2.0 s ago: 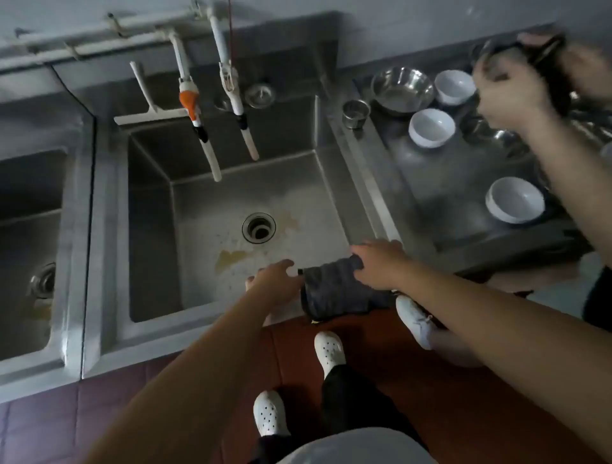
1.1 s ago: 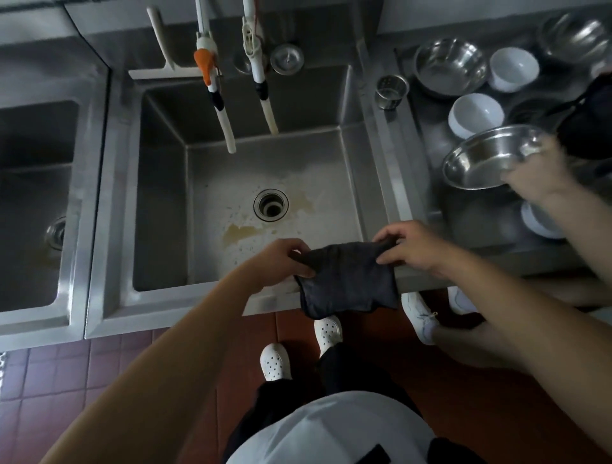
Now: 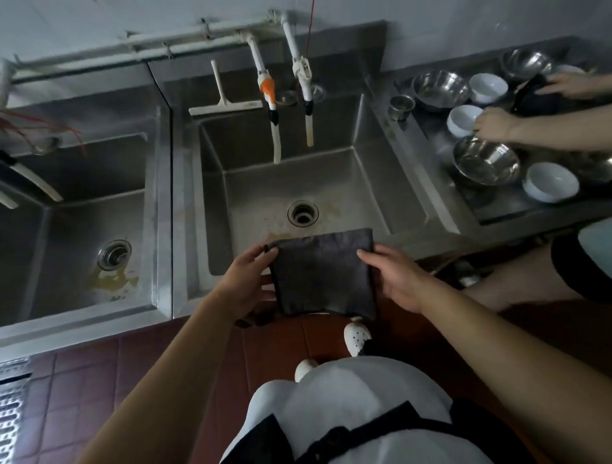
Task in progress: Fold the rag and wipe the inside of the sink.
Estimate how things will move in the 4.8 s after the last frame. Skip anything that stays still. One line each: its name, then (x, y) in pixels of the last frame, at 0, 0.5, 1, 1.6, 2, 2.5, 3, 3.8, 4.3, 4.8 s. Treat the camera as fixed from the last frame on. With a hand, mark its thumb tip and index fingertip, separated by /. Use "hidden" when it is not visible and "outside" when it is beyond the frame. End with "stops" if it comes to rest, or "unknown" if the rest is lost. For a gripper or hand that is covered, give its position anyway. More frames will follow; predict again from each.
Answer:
dark gray rag: (323, 274) (331, 231) (350, 205) (335, 191) (296, 207) (241, 176) (240, 164) (249, 210) (246, 192) (245, 260)
left hand: (278, 250)/(286, 248) (322, 198)/(326, 183) (343, 208)/(320, 192) (327, 206)/(324, 198) (248, 221)/(242, 209) (199, 192)/(188, 181) stops
right hand: (355, 255)/(347, 250) (327, 214)/(313, 201) (359, 195)/(349, 184) (338, 172)/(327, 186) (297, 197)/(292, 188) (248, 178)/(242, 169) (223, 184)/(232, 165) (238, 224)/(240, 209) (234, 212)/(232, 197) (260, 282)/(242, 281)

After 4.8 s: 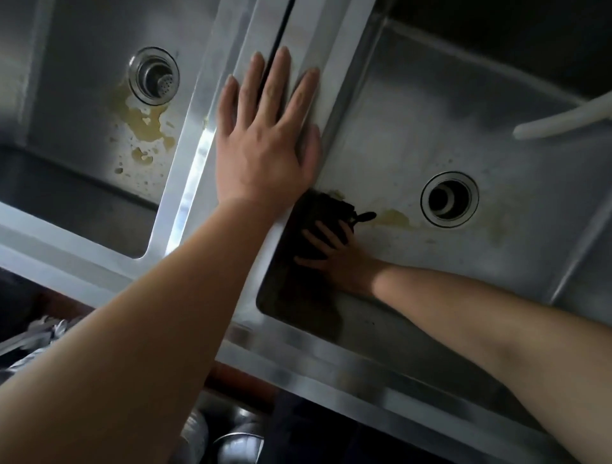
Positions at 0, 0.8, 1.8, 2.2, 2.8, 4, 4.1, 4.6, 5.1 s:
dark gray rag: (320, 222) (333, 236) (391, 250) (390, 249) (394, 110) (504, 125) (514, 139) (487, 189) (566, 146)
left hand: (312, 125)/(307, 69) (311, 124)/(307, 66) (376, 224)/(393, 211) (420, 275)/(410, 235) (433, 114)/(402, 92) (536, 138)/(540, 103) (537, 158)/(548, 125) (502, 214)/(520, 184) (598, 167)/(600, 130)
right hand: (321, 271)/(300, 250) (343, 268)/(314, 263) (358, 266)/(361, 242) (488, 255)/(539, 229) (469, 261)/(527, 230) (472, 259)/(532, 232) (473, 258)/(532, 231) (572, 260)/(588, 234) outside

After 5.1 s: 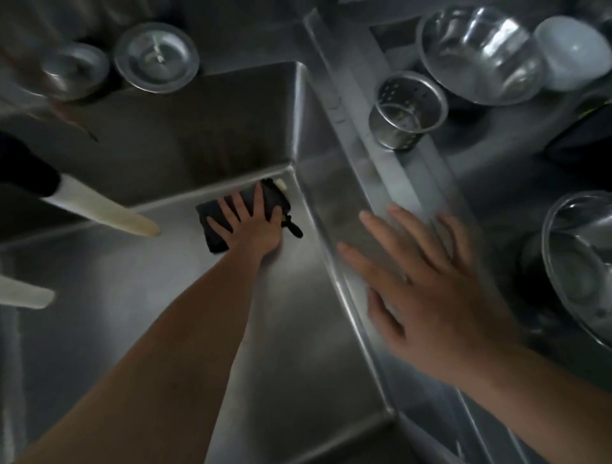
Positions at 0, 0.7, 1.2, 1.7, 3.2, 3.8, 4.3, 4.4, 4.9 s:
dark gray rag: (243, 213) (283, 257) (313, 381) (239, 360) (203, 421) (231, 447) (347, 378) (349, 375) (311, 310)
left hand: (277, 209)/(254, 187) (319, 278)/(309, 241) (328, 425)/(342, 380) (268, 396)/(270, 347) (241, 402)/(197, 418) outside (353, 444)/(371, 400) (358, 442)/(375, 397) (326, 353)/(333, 317)
right hand: (374, 287)/(351, 240) (373, 293)/(355, 234) outside/(312, 458) outside outside outside/(414, 454) outside/(433, 453) outside/(435, 453) outside/(427, 459)

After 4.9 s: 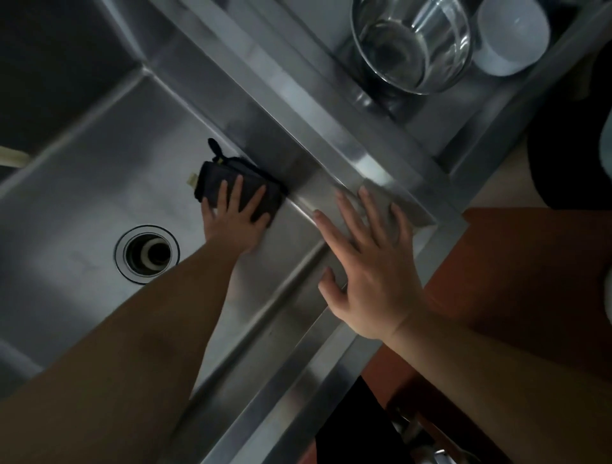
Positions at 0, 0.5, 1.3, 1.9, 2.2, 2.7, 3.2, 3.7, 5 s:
dark gray rag: (239, 188) (238, 277) (234, 277) (204, 282) (144, 141) (92, 181) (112, 344) (187, 406) outside
left hand: (266, 214)/(260, 187) (259, 318)/(259, 281) (229, 291)/(220, 283) (208, 308)/(209, 281) (150, 328)/(109, 318) (173, 337)/(125, 333) (30, 454)/(21, 419) outside outside
right hand: (326, 269)/(322, 213) (329, 273)/(326, 236) (319, 281)/(305, 232) (202, 265)/(193, 269) (171, 157)/(170, 155) (103, 210)/(65, 192) (129, 370)/(112, 375) (176, 415)/(177, 406) outside

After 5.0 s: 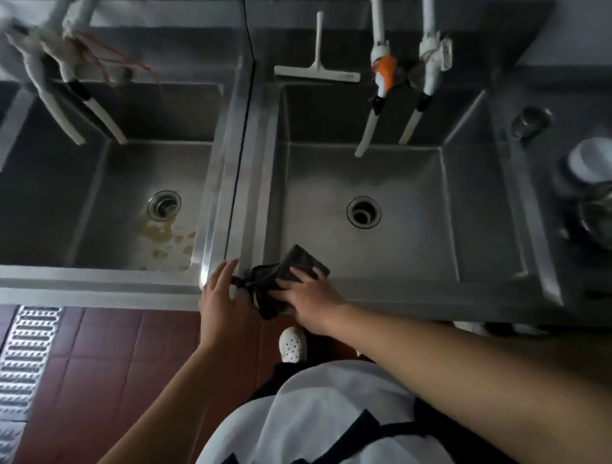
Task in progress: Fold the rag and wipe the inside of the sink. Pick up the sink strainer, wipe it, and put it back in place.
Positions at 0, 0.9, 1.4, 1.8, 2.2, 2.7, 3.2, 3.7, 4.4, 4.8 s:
dark gray rag: (285, 277) (556, 175) (521, 198) (511, 140) (499, 95) (483, 176) (482, 169) (431, 233) (407, 250) (408, 250)
perforated metal sink strainer cup: (531, 123) (531, 123) (531, 123) (474, 118) (442, 169) (464, 168) (470, 177) (359, 219) (364, 212) (363, 213)
left hand: (243, 290)/(237, 260) (440, 178)/(449, 167) (535, 143)/(528, 95) (492, 127)/(470, 113) (463, 167)/(436, 162) (484, 183)/(464, 145) (491, 191)/(478, 155) (374, 226)/(354, 210) (376, 222)/(358, 197) (374, 230)/(363, 219)
right hand: (287, 302)/(268, 290) (581, 194)/(576, 174) (500, 226)/(511, 198) (491, 162)/(503, 137) (487, 121)/(494, 92) (491, 173)/(497, 182) (487, 185)/(467, 182) (442, 228)/(444, 237) (401, 267)/(405, 251) (402, 267)/(404, 249)

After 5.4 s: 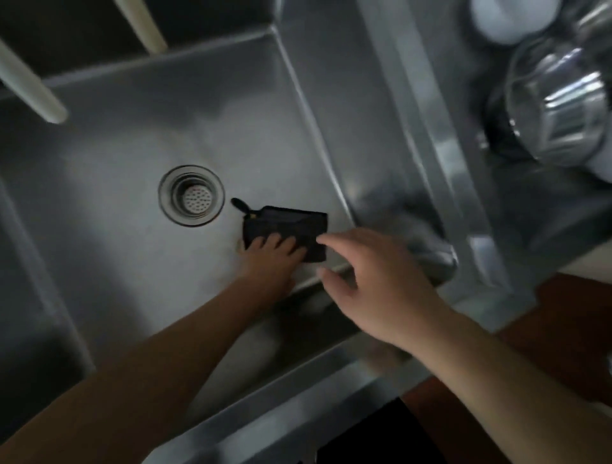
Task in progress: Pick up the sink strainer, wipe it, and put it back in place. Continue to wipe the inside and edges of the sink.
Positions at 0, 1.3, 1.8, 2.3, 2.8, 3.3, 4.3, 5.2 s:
dark gray rag: (285, 232) (419, 203) (338, 166) (430, 215) (469, 304) (220, 453) outside outside
left hand: (294, 271)/(305, 243) (406, 234)/(432, 197) (329, 180)/(333, 155) (404, 241)/(444, 216) (476, 346)/(492, 296) outside/(262, 439) outside outside
right hand: (316, 264)/(312, 232) (415, 249)/(465, 213) (421, 245)/(478, 212) (472, 248)/(500, 211) (495, 350)/(501, 290) outside/(228, 403) outside outside

